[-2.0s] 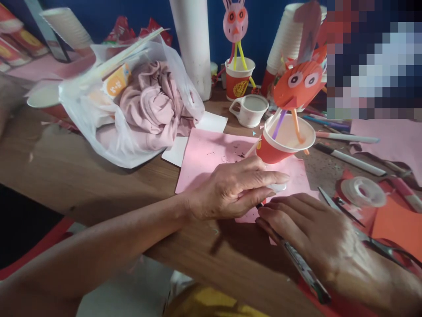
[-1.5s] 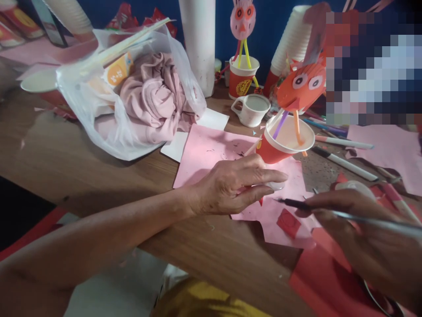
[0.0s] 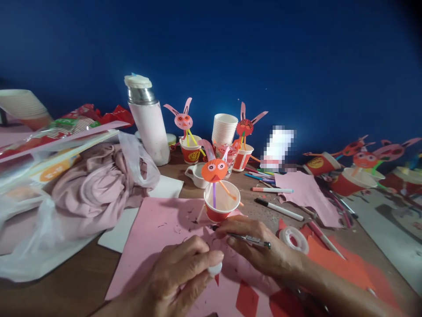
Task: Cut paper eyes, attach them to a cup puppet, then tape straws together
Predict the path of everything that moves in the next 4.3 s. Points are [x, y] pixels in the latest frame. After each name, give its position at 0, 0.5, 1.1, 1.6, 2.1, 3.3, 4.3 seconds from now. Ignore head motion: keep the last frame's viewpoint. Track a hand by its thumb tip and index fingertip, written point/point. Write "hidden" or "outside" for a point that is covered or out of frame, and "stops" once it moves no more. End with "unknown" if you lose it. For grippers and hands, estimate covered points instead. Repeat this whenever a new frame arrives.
black and clear pen: [243, 237] [239, 234] [221, 220] [215, 212] [206, 207] [216, 214] [247, 248]
white glue stick: [215, 268] [214, 269] [211, 274] stops
left hand: [204, 275]/[225, 256] [211, 276]/[223, 259] [210, 284]/[226, 267] [212, 287]/[227, 269] [212, 290]/[226, 272] [209, 284]/[225, 263] [208, 278]/[221, 254]
right hand: [230, 240]/[216, 238] [223, 242]/[219, 254] [206, 237]/[215, 254] [204, 240]/[210, 246] [204, 248]/[209, 242] [210, 243]/[214, 253] [233, 268]/[228, 273]

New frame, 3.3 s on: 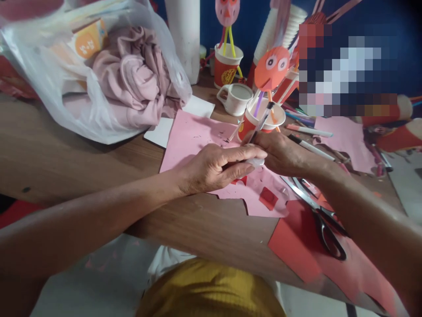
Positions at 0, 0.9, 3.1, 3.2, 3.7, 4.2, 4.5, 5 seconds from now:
black and clear pen: [261, 123] [285, 157] [287, 191] stops
white glue stick: [256, 162] [244, 166] [211, 142] [213, 140] [214, 131] [214, 137] stops
small notched red paper piece: [240, 180] [240, 180] [240, 180] [240, 180] [240, 180] [245, 176] [244, 180] [251, 182]
left hand: [253, 169]/[270, 158] [248, 169]/[264, 154] [220, 134]/[227, 122] [221, 135]/[230, 124] [221, 135]/[232, 115] [205, 113]/[212, 86] [220, 143]/[243, 131] [239, 180]/[242, 182]
right hand: [249, 149]/[251, 157] [271, 167]/[262, 174] [308, 183]/[301, 186] [304, 183]/[296, 187] [248, 180]/[247, 171] [250, 178]/[248, 174] [252, 179]/[252, 174] [266, 182]/[263, 185]

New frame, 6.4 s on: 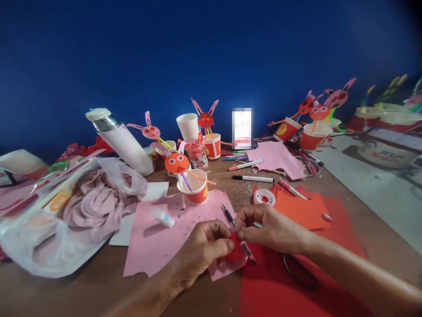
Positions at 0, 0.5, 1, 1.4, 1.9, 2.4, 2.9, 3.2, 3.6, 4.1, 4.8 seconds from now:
small notched red paper piece: [234, 242] [222, 228] [214, 222] [216, 219] [214, 215] [219, 201] [236, 186] [240, 187] [241, 189] stops
black-handled scissors: [290, 262] [290, 262] [290, 262] [290, 262] [278, 248] hidden [246, 208] hidden [232, 192] [232, 195] [235, 202]
left hand: [237, 244]/[230, 242] [222, 230]/[216, 230] [213, 223]/[206, 223] [214, 223]/[209, 219] [213, 221]/[207, 217] [223, 210]/[217, 210] [242, 193]/[243, 193] [247, 193]/[244, 194] [248, 197]/[247, 193] [246, 198]/[247, 193] [245, 200]/[247, 195]
right hand: [241, 235]/[239, 236] [269, 178]/[266, 182] [277, 205]/[274, 213] [299, 251]/[287, 244] [302, 252]/[290, 247] [331, 251]/[283, 211] [270, 240]/[246, 202] [270, 242]/[243, 206] [267, 239]/[243, 206] [269, 242]/[245, 209] [269, 242]/[249, 219]

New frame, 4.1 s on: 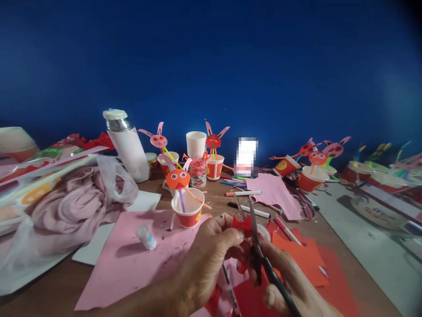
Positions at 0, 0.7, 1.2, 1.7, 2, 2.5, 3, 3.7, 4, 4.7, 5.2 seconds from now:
small notched red paper piece: [241, 225] [241, 226] [239, 228] [238, 228] [237, 228] [240, 224] [238, 225] stops
black-handled scissors: [258, 249] [258, 253] [258, 254] [256, 254] [256, 254] [258, 254] [257, 256] [254, 260] stops
left hand: [247, 237]/[249, 231] [246, 238]/[248, 233] [243, 238]/[243, 233] [240, 238]/[241, 232] [240, 237]/[240, 233] [248, 236]/[248, 238] [244, 237]/[250, 238] [239, 242]/[245, 243] [236, 243]/[241, 244] [244, 237]/[245, 239] [240, 239]/[243, 237]
right hand: [269, 299]/[241, 247] [267, 299]/[243, 260] [265, 298]/[245, 264] [259, 297]/[244, 272] [259, 297]/[246, 271] [261, 291]/[245, 265] [261, 296]/[247, 271] [257, 301]/[250, 282] [257, 302]/[248, 281] [261, 300]/[246, 274] [259, 300]/[249, 281]

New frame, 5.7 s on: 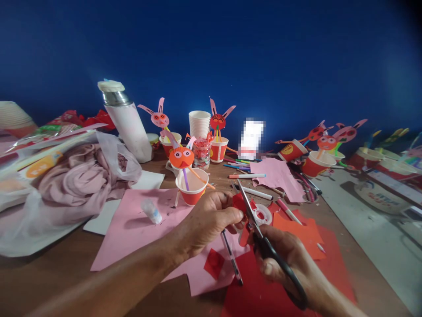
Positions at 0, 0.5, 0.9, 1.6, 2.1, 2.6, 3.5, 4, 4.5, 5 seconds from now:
left hand: [245, 216]/[247, 213] [240, 221]/[250, 221] [238, 221]/[245, 222] [240, 216]/[244, 218] [249, 211]/[249, 216] [244, 214]/[247, 216] [236, 220]/[241, 222] [243, 213]/[243, 215] [242, 210]/[241, 210] [238, 212]/[243, 211]

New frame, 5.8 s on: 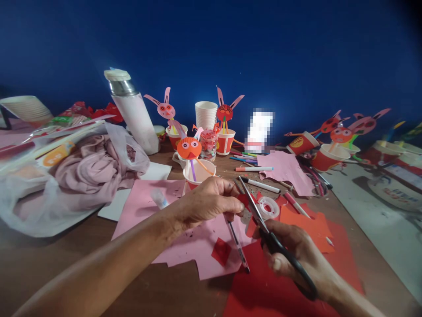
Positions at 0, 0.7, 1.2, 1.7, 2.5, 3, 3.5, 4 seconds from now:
left hand: [245, 210]/[246, 210] [253, 203]/[250, 203] [249, 201]/[251, 203] [248, 204]/[248, 205] [240, 209]/[244, 211] [242, 210]/[244, 214] [240, 211]/[241, 216] [240, 216]/[239, 221]
right hand: [268, 262]/[258, 249] [270, 257]/[257, 238] [271, 260]/[256, 242] [269, 261]/[259, 250] [270, 265]/[259, 248] [275, 266]/[272, 262] [275, 269]/[262, 254] [279, 272]/[266, 252]

